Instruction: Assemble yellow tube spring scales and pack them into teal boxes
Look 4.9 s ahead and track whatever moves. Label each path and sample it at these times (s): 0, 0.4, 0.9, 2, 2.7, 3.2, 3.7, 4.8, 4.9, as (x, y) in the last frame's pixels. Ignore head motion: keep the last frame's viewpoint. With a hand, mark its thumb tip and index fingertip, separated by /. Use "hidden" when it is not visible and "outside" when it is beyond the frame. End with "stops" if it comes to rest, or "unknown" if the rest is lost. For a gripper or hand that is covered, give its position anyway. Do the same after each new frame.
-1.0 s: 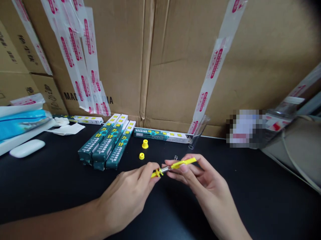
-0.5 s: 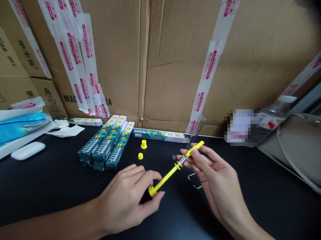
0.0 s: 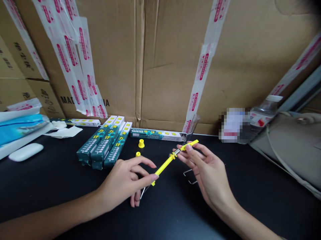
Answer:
yellow scale rod with spring and hook: (171, 159) (171, 159) (166, 170) (151, 185) (148, 186) (150, 190) (149, 180) (146, 153) (146, 152)
clear plastic tube: (191, 130) (191, 130) (191, 130) (191, 130) (193, 140) (174, 149) (165, 140) (136, 128) (133, 128)
left hand: (159, 176)/(154, 170) (159, 177)/(154, 179) (158, 173)/(151, 192) (163, 168)/(164, 169) (162, 168)/(155, 169) (163, 178)/(161, 157) (160, 160)/(158, 157) (145, 142)/(148, 144) (145, 143)/(147, 144)
right hand: (186, 145)/(188, 145) (188, 144)/(189, 143) (178, 150)/(178, 149) (182, 137)/(186, 139) (180, 145)/(173, 142) (159, 163)/(153, 159) (157, 163)/(157, 155) (147, 185)/(148, 184) (148, 183)/(149, 182)

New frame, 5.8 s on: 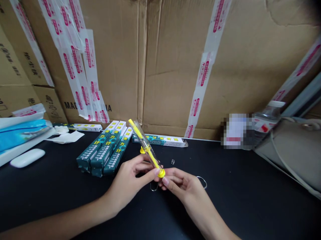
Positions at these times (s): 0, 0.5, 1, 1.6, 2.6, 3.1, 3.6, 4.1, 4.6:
yellow scale rod with spring and hook: (148, 149) (148, 149) (139, 157) (144, 160) (145, 155) (144, 156) (143, 187) (147, 184) (152, 170)
clear plastic tube: (147, 147) (148, 147) (138, 155) (142, 158) (143, 154) (143, 153) (159, 167) (170, 165) (167, 166)
left hand: (162, 170)/(160, 165) (162, 169)/(160, 159) (161, 169)/(163, 168) (161, 174)/(164, 171) (162, 167)/(160, 169) (159, 167)/(154, 169) (157, 183)/(158, 188) (163, 172)/(163, 168) (142, 146)/(150, 168)
right hand: (158, 176)/(157, 180) (161, 173)/(161, 173) (157, 181)/(162, 174) (160, 178)/(156, 182) (158, 173)/(157, 191) (153, 189)/(148, 194) (165, 169)/(168, 155) (179, 155)/(181, 146) (171, 165)/(178, 161)

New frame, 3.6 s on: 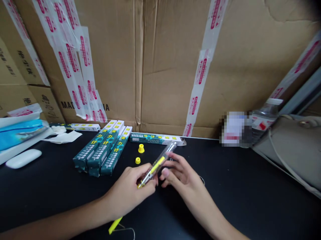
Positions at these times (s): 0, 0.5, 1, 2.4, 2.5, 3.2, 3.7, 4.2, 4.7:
yellow scale rod with spring and hook: (140, 186) (144, 183) (150, 169) (147, 178) (142, 180) (142, 184) (139, 175) (140, 179) (139, 181)
clear plastic tube: (156, 166) (168, 164) (164, 165) (151, 177) (145, 180) (145, 184) (142, 175) (143, 178) (143, 179)
small metal spring: (170, 160) (170, 160) (170, 160) (170, 160) (170, 160) (169, 165) (168, 168) (165, 171) (165, 173)
left hand: (155, 182)/(155, 187) (161, 171)/(160, 167) (139, 145)/(147, 167) (146, 176)/(145, 178) (142, 178)/(140, 182) (142, 181)/(141, 185) (139, 173)/(138, 178) (142, 178)/(140, 180) (142, 174)/(145, 175)
right hand: (163, 168)/(165, 154) (176, 153)/(179, 145) (168, 164)/(176, 159) (175, 182)/(169, 152) (182, 174)/(174, 150) (172, 163)/(168, 163) (166, 168)/(168, 164) (162, 172)/(163, 166) (163, 172)/(163, 171)

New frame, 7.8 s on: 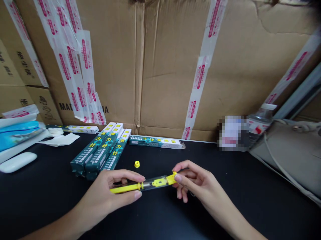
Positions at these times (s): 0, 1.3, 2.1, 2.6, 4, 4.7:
yellow scale rod with spring and hook: (137, 187) (138, 189) (137, 178) (132, 178) (133, 185) (135, 184)
clear plastic tube: (141, 186) (139, 189) (138, 178) (132, 178) (134, 186) (134, 184)
large yellow flanged cap: (172, 179) (165, 183) (162, 166) (160, 164) (164, 172) (162, 170)
small yellow nut: (137, 164) (137, 164) (137, 164) hidden (174, 167) (172, 166)
left hand: (143, 193)/(143, 183) (143, 197)/(145, 182) (139, 179)/(143, 175) (130, 169)/(143, 171) (118, 159)/(133, 183) (123, 163)/(134, 182)
right hand: (174, 174)/(174, 173) (166, 185)/(164, 180) (153, 173)/(144, 161) (163, 160)/(157, 158) (173, 168)/(169, 160) (168, 169)/(164, 162)

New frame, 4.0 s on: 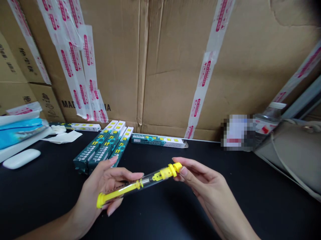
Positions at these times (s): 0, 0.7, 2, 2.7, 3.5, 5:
left hand: (121, 157)/(136, 182) (125, 162)/(137, 181) (146, 184)/(135, 188) (146, 185)/(135, 188) (146, 183)/(136, 189) (130, 180)/(138, 190)
right hand: (178, 168)/(172, 159) (172, 168)/(168, 161) (172, 168)/(170, 158) (170, 171)/(174, 172) (171, 171)/(168, 156) (171, 170)/(173, 166)

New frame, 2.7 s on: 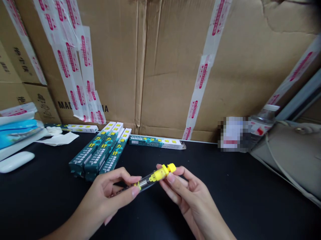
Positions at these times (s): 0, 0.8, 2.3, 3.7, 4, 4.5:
yellow scale rod with spring and hook: (137, 186) (138, 188) (137, 193) (138, 188) (138, 189) (141, 196)
clear plastic tube: (137, 186) (138, 188) (136, 194) (136, 190) (135, 191) (138, 199)
left hand: (144, 188)/(132, 191) (143, 186)/(134, 193) (127, 183)/(136, 194) (116, 167)/(145, 178) (112, 169)/(146, 181) (118, 174)/(151, 183)
right hand: (168, 174)/(172, 174) (169, 174)/(166, 158) (169, 173)/(171, 169) (168, 168)/(165, 162) (168, 170)/(166, 167) (172, 168)/(170, 168)

